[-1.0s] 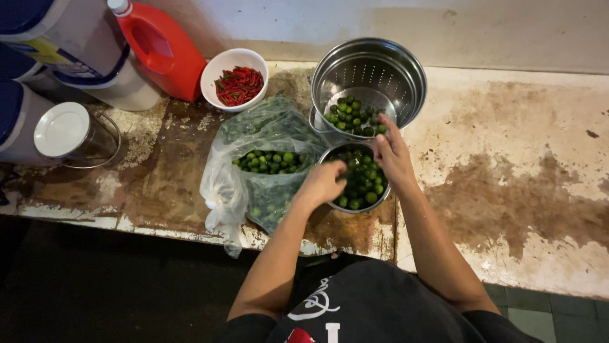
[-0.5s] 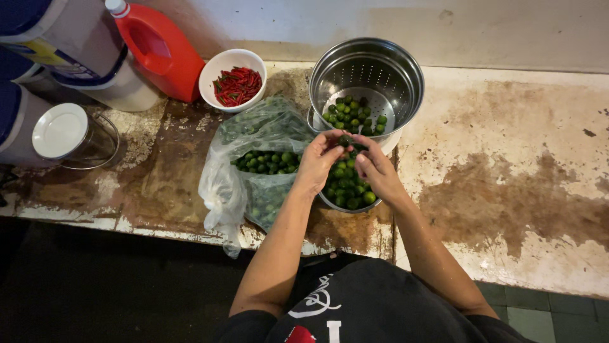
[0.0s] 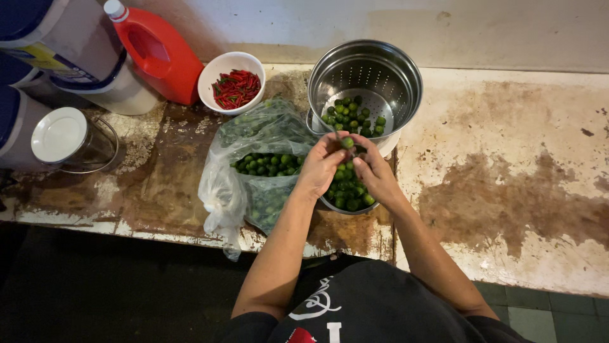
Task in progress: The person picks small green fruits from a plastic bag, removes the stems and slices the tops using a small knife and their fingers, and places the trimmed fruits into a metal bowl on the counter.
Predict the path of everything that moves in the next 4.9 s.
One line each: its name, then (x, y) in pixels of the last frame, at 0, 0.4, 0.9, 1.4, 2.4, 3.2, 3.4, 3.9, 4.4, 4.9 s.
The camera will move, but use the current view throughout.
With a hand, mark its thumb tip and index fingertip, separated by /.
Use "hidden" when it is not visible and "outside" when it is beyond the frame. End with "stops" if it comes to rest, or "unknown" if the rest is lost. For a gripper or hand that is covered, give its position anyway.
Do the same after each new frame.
small knife: (355, 151) (350, 150) (350, 150) (359, 141) (379, 135) (342, 143) (345, 144) (352, 145) stops
left hand: (343, 150)/(344, 136) (346, 151)/(338, 142) (342, 150)/(339, 143) (347, 155)/(345, 143) (371, 200)/(372, 186) (344, 151)/(343, 138) (345, 148)/(344, 137) (344, 145)/(342, 137) (343, 146)/(342, 140) (351, 150)/(349, 142)
right hand: (355, 161)/(355, 137) (355, 160)/(353, 139) (356, 161)/(351, 140) (360, 150)/(358, 137) (378, 142)/(378, 125) (355, 161)/(355, 138) (356, 160)/(356, 134) (357, 157)/(354, 134) (360, 156)/(355, 137) (361, 152)/(357, 141)

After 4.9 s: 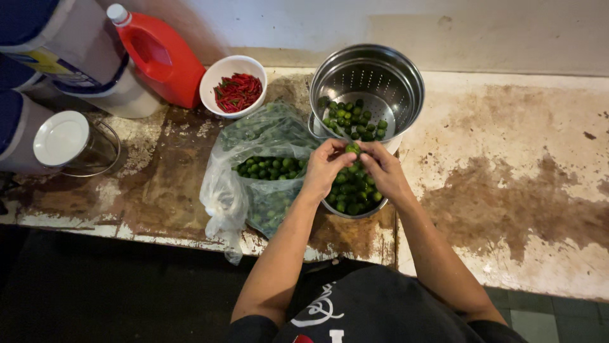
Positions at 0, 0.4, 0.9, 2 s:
small knife: (353, 146) (363, 134) (372, 134) (357, 164)
small green fruit: (352, 150) (357, 138) hidden hidden
left hand: (352, 155)/(351, 147) (346, 159)/(348, 151) (367, 188)/(370, 174) (352, 163)/(348, 151)
right hand: (363, 157)/(358, 146) (368, 147)/(368, 135) (374, 143)/(375, 129) (361, 171)/(360, 149)

